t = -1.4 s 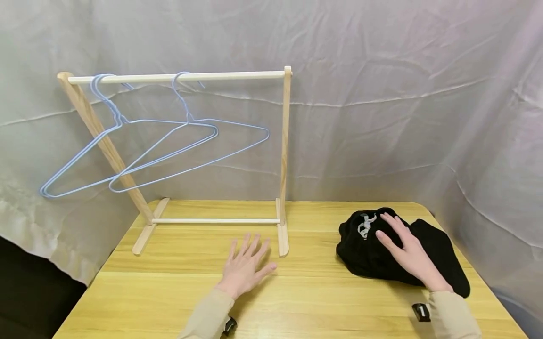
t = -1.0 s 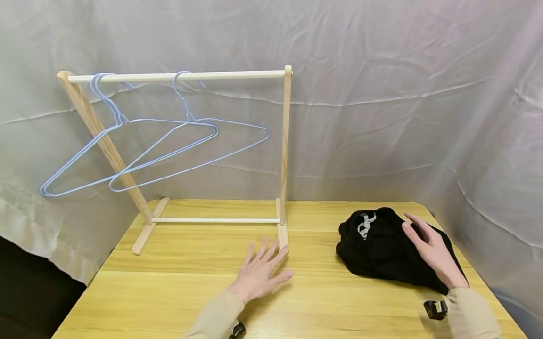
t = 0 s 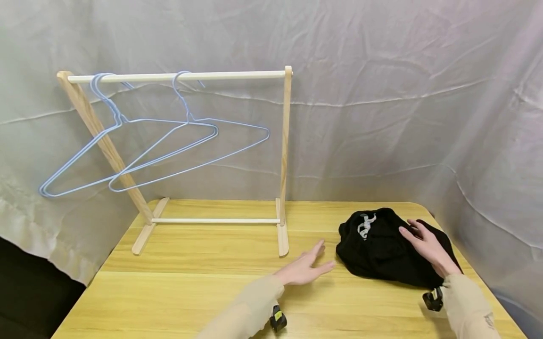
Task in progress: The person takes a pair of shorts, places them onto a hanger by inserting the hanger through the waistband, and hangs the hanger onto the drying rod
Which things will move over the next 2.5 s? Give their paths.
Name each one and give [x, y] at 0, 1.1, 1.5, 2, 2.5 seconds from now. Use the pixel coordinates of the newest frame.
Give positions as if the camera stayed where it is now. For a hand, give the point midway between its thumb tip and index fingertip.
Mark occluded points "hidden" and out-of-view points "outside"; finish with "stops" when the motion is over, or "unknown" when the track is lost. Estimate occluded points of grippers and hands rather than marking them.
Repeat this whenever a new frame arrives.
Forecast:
black shorts with white drawstring: [395, 250] [391, 250] [390, 247] [375, 246] [350, 257]
left hand: [331, 249] [350, 251] [345, 247] [313, 223] [289, 217]
right hand: [406, 223] [400, 229] [405, 223] [410, 206] [388, 209]

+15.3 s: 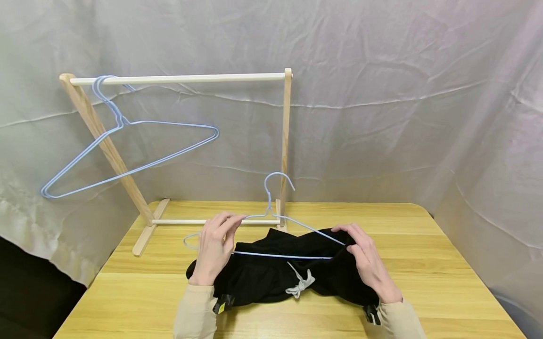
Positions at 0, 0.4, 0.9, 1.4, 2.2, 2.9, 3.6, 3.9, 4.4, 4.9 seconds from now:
light blue wire hanger: [270, 225] [275, 226] [290, 230] [303, 236] [318, 242] [321, 244] [332, 236] stops
left hand: [245, 219] [250, 218] [262, 226] [273, 230] [287, 237] [290, 238] [295, 254] [286, 258] [275, 257] [260, 258]
right hand: [343, 239] [344, 237] [343, 235] [340, 234] [337, 234] [328, 238] [338, 235] stops

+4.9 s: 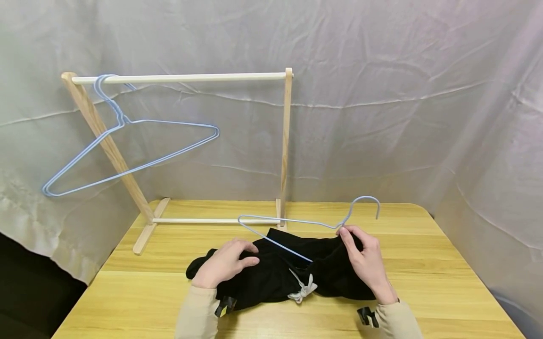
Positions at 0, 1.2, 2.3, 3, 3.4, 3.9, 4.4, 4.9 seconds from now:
light blue wire hanger: [335, 235] [340, 234] [334, 241] [323, 249] [314, 253] [310, 251] [303, 248] [299, 244]
left hand: [260, 258] [257, 247] [237, 222] [269, 239] [288, 253] [283, 251] [276, 247] [271, 241]
right hand: [341, 233] [344, 232] [340, 240] [328, 246] [319, 249] [319, 248] [324, 246] [329, 244]

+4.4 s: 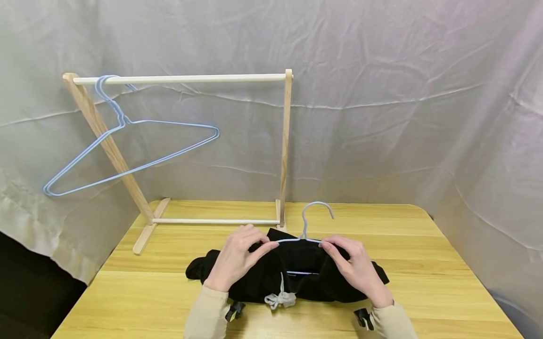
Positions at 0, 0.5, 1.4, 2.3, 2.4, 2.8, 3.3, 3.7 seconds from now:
black shorts with white drawstring: [288, 271] [288, 269] [288, 268] [284, 266] [283, 265] [275, 259] [266, 254] [259, 252]
light blue wire hanger: [303, 248] [299, 244] [299, 238] [293, 229] [291, 228] [270, 214] [254, 209] [244, 207]
left hand: [275, 247] [271, 242] [260, 239] [256, 227] [254, 226] [234, 218] [220, 215] [210, 215]
right hand: [323, 246] [328, 244] [339, 237] [334, 222] [331, 216] [314, 195] [295, 160] [285, 140]

